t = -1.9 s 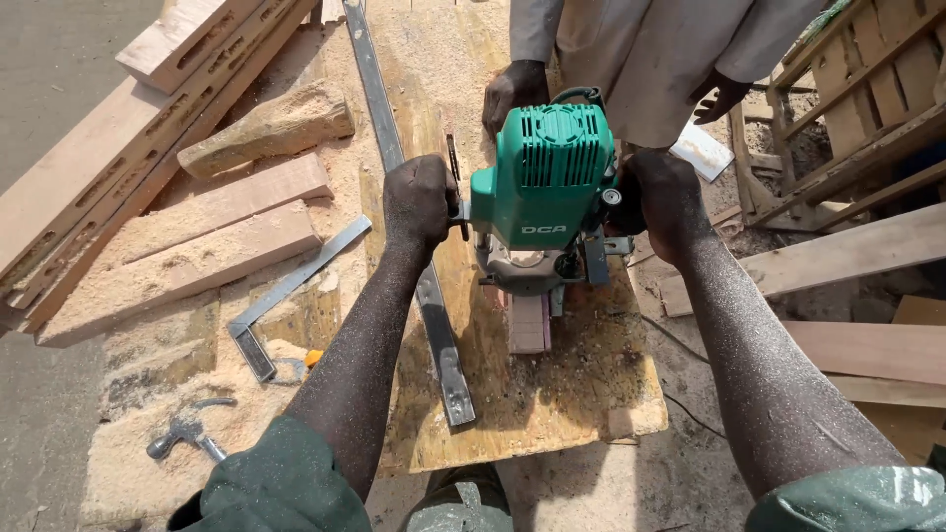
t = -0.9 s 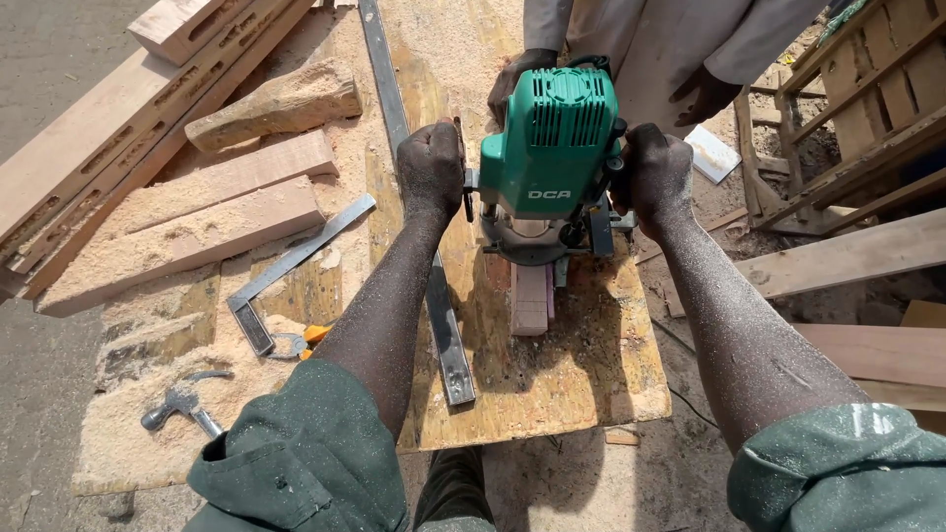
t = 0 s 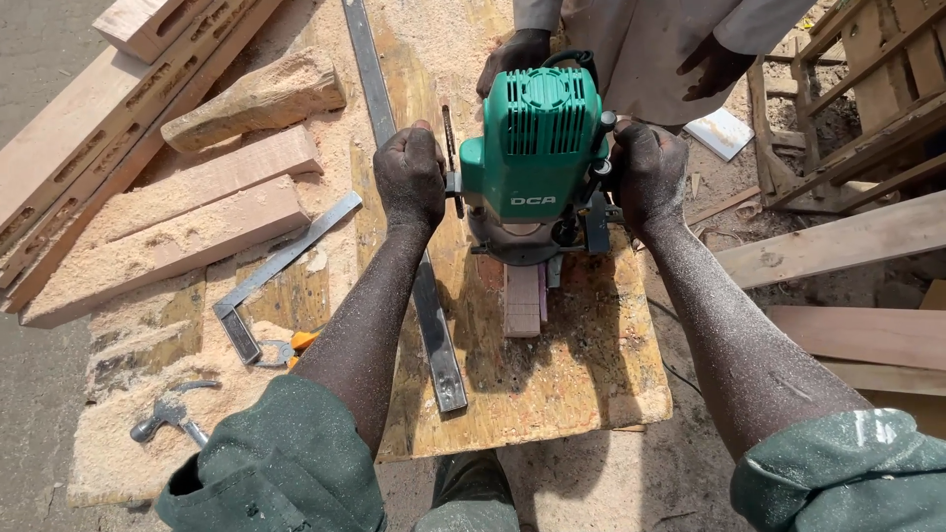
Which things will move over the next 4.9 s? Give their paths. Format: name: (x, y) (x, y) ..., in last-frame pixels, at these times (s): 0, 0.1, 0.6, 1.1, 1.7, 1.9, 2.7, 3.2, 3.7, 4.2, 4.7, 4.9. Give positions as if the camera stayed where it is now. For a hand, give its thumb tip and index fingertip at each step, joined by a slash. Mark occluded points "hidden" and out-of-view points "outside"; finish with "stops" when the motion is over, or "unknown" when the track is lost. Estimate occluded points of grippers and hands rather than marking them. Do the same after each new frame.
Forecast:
green DCA plunge router: (535, 160) (534, 164) (535, 157) (542, 242) (543, 267) (544, 268) (539, 275) (543, 254) (543, 255) (540, 229) (538, 193) (537, 185)
left hand: (420, 120)/(439, 158) (420, 124)/(439, 161) (416, 120)/(438, 156) (411, 198)/(435, 237) (411, 225)/(433, 261) (410, 224)/(436, 259) (413, 230)/(436, 267) (413, 217)/(438, 251) (413, 215)/(435, 252) (416, 191)/(438, 230) (416, 160)/(434, 196) (410, 150)/(434, 184)
right hand: (615, 127)/(613, 157) (617, 129)/(613, 159) (616, 123)/(609, 155) (630, 208)/(620, 246) (632, 234)/(622, 266) (632, 233)/(622, 267) (626, 225)/(622, 260) (622, 220)/(615, 258) (622, 222)/(621, 257) (622, 194)/(614, 233) (617, 164)/(608, 196) (616, 154)/(605, 188)

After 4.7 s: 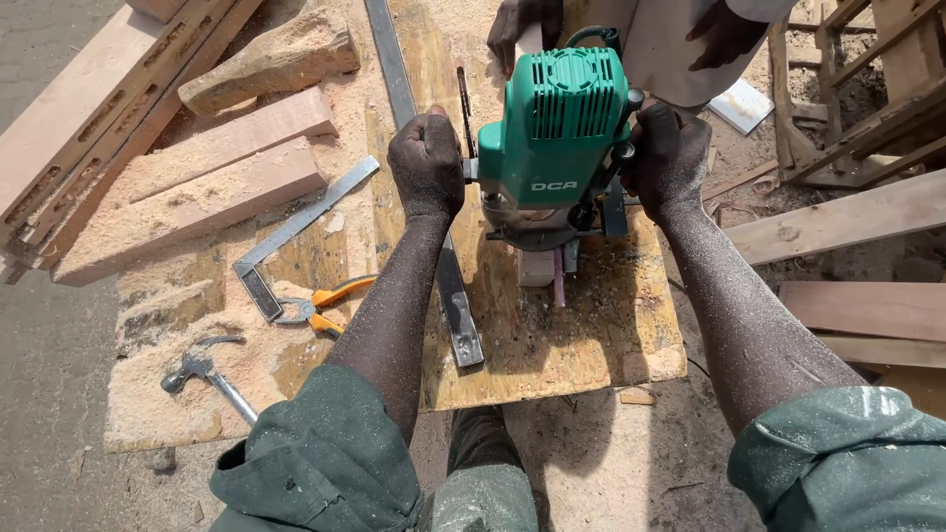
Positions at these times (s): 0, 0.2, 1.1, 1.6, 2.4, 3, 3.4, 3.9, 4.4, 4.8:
green DCA plunge router: (556, 142) (555, 133) (550, 101) (550, 85) (558, 179) (552, 166) (553, 145) (547, 118) (546, 99) (545, 90)
left hand: (433, 108)/(451, 147) (427, 98)/(451, 135) (426, 73)/(447, 108) (433, 57)/(451, 91) (427, 140)/(449, 178) (429, 131)/(451, 166) (433, 112)/(451, 149) (431, 89)/(447, 129) (433, 73)/(443, 114) (432, 62)/(433, 105)
right hand: (637, 110)/(627, 144) (636, 100)/(624, 137) (627, 68)/(616, 104) (628, 45)/(616, 85) (642, 133)/(636, 169) (631, 122)/(629, 159) (631, 104)/(624, 142) (632, 80)/(617, 125) (628, 66)/(612, 110) (627, 54)/(613, 98)

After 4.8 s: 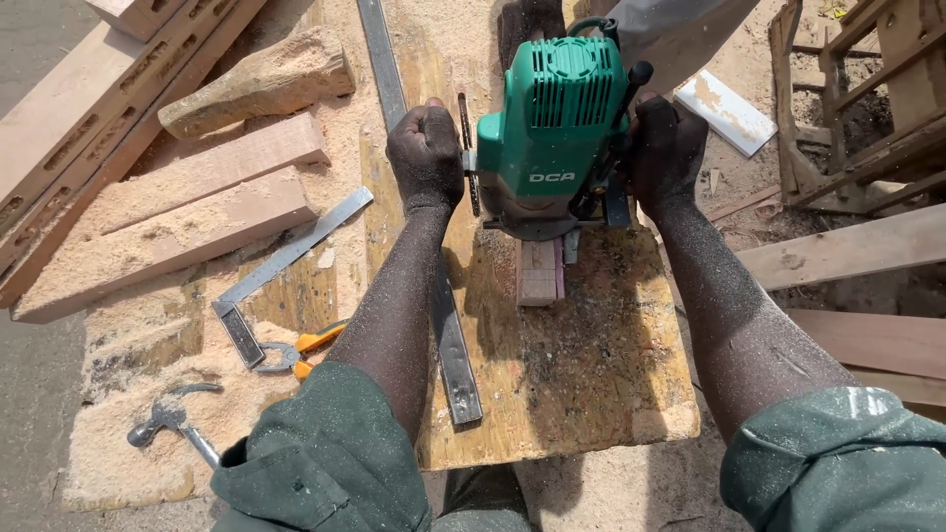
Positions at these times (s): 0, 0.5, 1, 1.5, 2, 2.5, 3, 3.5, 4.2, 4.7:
green DCA plunge router: (556, 133) (562, 109) (568, 214) (559, 201) (552, 141) (561, 125) (567, 224) (555, 219) (551, 111) (560, 138)
left hand: (432, 100)/(433, 145) (432, 71)/(452, 110) (427, 173)/(450, 212) (425, 162)/(449, 199) (429, 108)/(451, 145) (426, 88)/(446, 124) (425, 183)/(448, 221) (423, 181)/(450, 217) (433, 85)/(440, 125) (423, 100)/(445, 135)
right hand: (646, 98)/(629, 143) (651, 72)/(636, 116) (669, 174)/(653, 214) (652, 160)/(637, 200) (639, 102)/(628, 138) (656, 90)/(641, 134) (671, 184)/(652, 221) (651, 182)/(638, 215) (640, 78)/(627, 116) (649, 103)/(632, 140)

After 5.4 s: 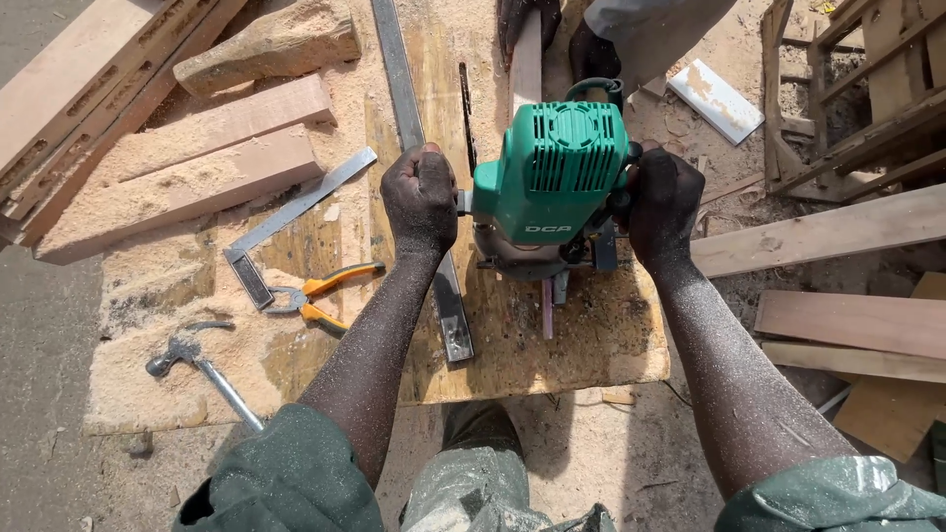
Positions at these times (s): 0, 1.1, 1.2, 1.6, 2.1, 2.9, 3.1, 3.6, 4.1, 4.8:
green DCA plunge router: (553, 185) (609, 112) (638, 169) (697, 328) (674, 327) (619, 83) (582, 32) (561, 37) (562, 57) (553, 89)
short wooden piece with routed slot: (526, 74) (526, 74) (526, 74) (540, 108) (594, 79) (513, 223) stops
left hand: (428, 143)/(451, 179) (468, 26)/(487, 48) (483, 81)/(506, 60) (541, 98)/(558, 99) (643, 60)/(597, 59) outside/(500, 49) outside/(476, 23) outside/(463, 28) (445, 13)/(460, 51) (445, 38)/(461, 78)
right hand: (643, 144)/(626, 181) (682, 139)/(673, 149) (698, 179)/(697, 201) (766, 338)/(756, 325) (762, 352)/(755, 361) (713, 119)/(719, 129) (670, 66)/(676, 86) (661, 22)/(645, 61) (657, 50)/(643, 77) (642, 73)/(631, 104)

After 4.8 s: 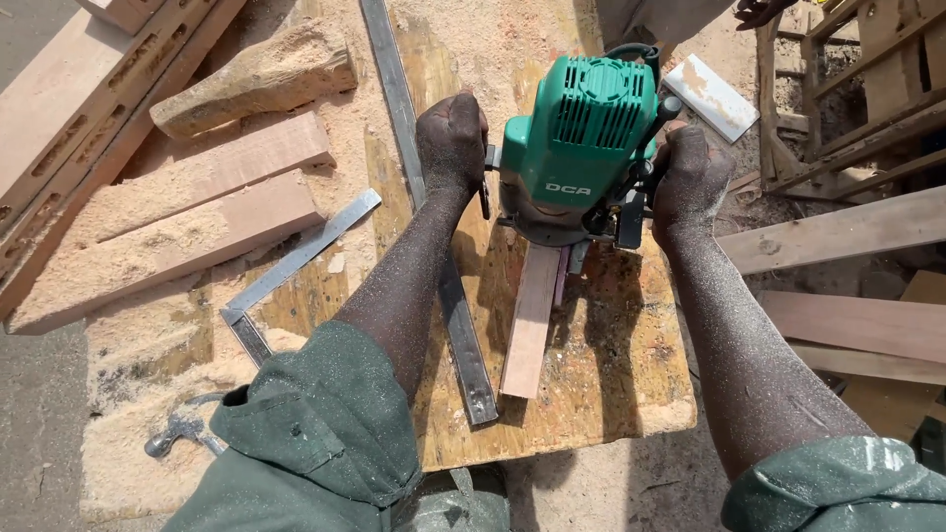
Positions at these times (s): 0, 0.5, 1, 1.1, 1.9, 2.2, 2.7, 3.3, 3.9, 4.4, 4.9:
green DCA plunge router: (579, 148) (583, 111) (590, 74) (591, 72) (593, 36) (595, 25) (598, 11) outside outside outside outside
left hand: (463, 96)/(480, 136) (472, 60)/(490, 101) (477, 27)/(494, 67) (476, 23)/(494, 65) outside/(490, 37) outside/(496, 27) outside/(482, 15) outside/(490, 2) outside outside outside
right hand: (674, 132)/(662, 164) (680, 97)/(673, 132) (679, 60)/(674, 93) (679, 55)/(670, 87) (686, 24)/(667, 53) (683, 16)/(674, 42) outside/(678, 16) outside outside outside outside/(700, 13)

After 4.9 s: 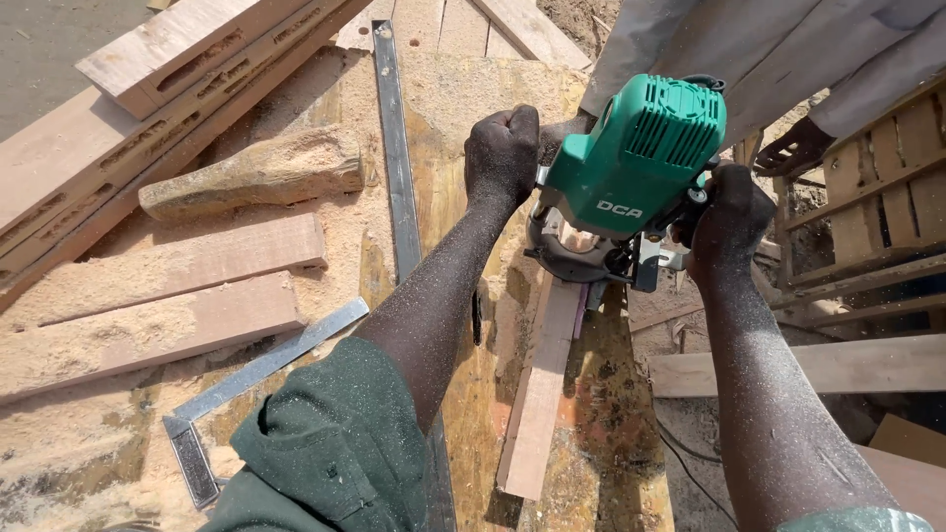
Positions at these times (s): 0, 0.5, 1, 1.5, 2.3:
green DCA plunge router: (636, 171) (622, 232) (605, 253) (607, 215) (620, 149)
left hand: (523, 114)/(514, 151) (510, 171)/(519, 197) (502, 193)/(511, 221) (507, 157)/(518, 187) (520, 98)/(528, 136)
right hand: (719, 174)/(714, 201) (704, 232)/(689, 249) (690, 249)/(675, 265) (694, 212)/(680, 228) (697, 150)/(691, 172)

